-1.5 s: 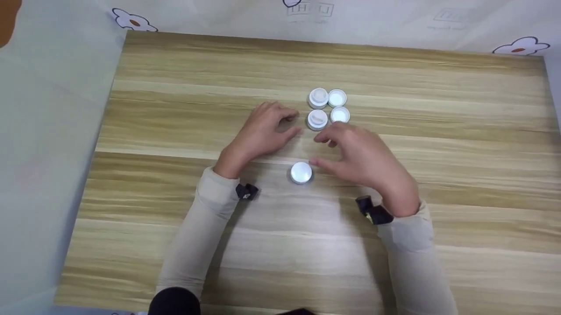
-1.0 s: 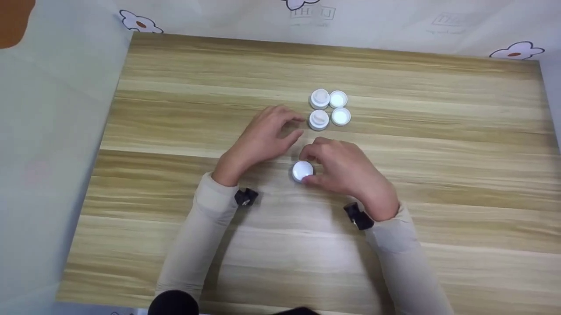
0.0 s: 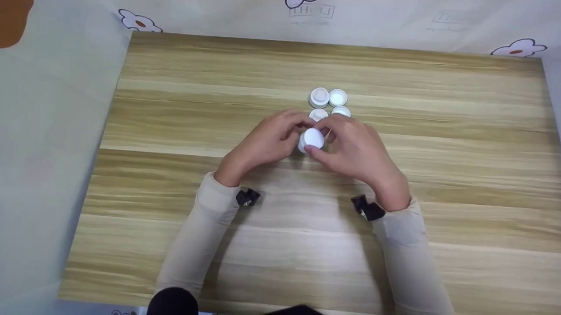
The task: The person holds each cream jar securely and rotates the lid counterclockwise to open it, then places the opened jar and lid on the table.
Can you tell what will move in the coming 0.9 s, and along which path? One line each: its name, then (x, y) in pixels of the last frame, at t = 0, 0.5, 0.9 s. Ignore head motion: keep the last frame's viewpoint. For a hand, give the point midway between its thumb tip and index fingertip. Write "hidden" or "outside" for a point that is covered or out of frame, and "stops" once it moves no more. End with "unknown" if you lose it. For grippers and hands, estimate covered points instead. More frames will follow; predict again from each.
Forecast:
small white cream jar: (309, 144) (313, 135) (313, 127)
round white jar lid: (313, 139) (322, 131) (323, 125)
left hand: (304, 131) (318, 140) (316, 133)
right hand: (307, 145) (317, 136) (316, 130)

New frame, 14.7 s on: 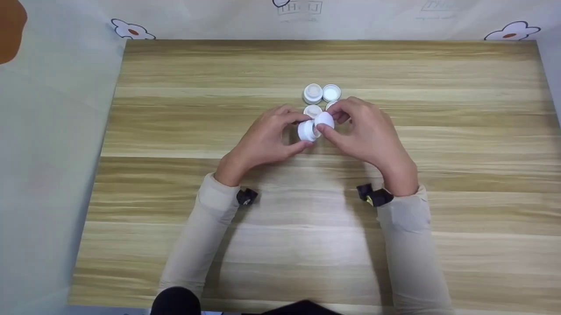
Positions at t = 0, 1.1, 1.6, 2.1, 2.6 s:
round white jar lid: (324, 123) (339, 124) (339, 131) (340, 134) (350, 132)
right hand: (320, 126) (335, 127) (337, 134) (336, 137) (346, 138)

